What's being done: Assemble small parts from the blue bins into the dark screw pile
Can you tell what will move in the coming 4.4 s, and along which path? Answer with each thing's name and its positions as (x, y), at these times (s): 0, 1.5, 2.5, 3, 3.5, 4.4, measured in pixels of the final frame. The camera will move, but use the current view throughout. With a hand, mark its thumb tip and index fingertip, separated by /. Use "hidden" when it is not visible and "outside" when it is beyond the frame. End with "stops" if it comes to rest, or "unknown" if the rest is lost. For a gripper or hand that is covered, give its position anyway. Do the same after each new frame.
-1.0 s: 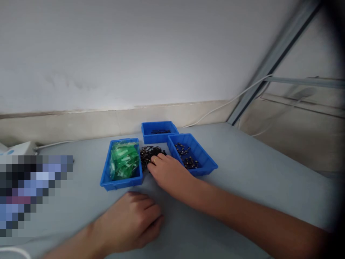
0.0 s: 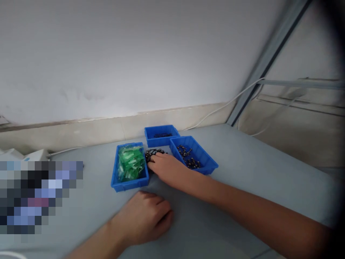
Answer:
small metal-tipped part: hidden hidden hidden hidden (173, 216) (166, 199)

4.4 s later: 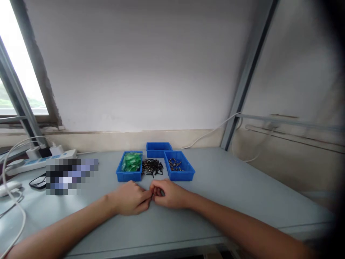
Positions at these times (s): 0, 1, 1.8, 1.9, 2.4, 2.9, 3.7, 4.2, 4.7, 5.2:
left hand: (146, 202)/(143, 205) (145, 195)/(142, 199) (148, 192)/(147, 194) (149, 191)/(148, 192) (150, 192)/(151, 193) (150, 193)/(151, 194) (150, 195)/(148, 194) (150, 194)/(149, 195) (148, 193)/(148, 194) (147, 195)/(148, 195)
right hand: (156, 201)/(152, 198) (154, 196)/(152, 193) (153, 193)/(155, 195) (152, 191)/(156, 194) (153, 191)/(156, 197) (151, 192)/(155, 196) (155, 192)/(154, 197) stops

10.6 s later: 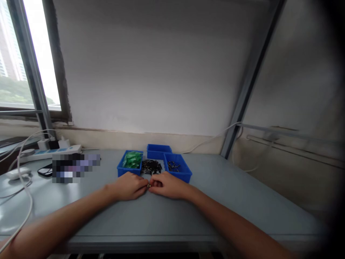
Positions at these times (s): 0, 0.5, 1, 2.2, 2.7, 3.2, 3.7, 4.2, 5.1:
right hand: (150, 191)/(152, 191) (150, 189)/(152, 189) (149, 190)/(155, 193) (152, 187)/(153, 189) (152, 197)/(146, 191) (160, 172)/(152, 172) (172, 158)/(168, 159) (169, 161)/(166, 161) (158, 176)/(153, 177)

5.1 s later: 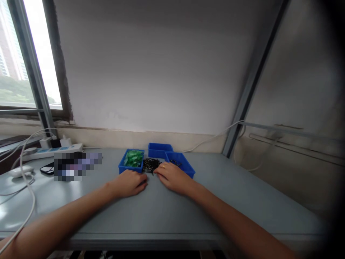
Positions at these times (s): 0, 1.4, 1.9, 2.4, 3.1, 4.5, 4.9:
right hand: (159, 174)/(154, 175) (150, 178)/(145, 175) (150, 179)/(147, 178) (152, 176)/(148, 179) (154, 177)/(150, 180) (154, 179)/(150, 181) (155, 184)/(151, 187)

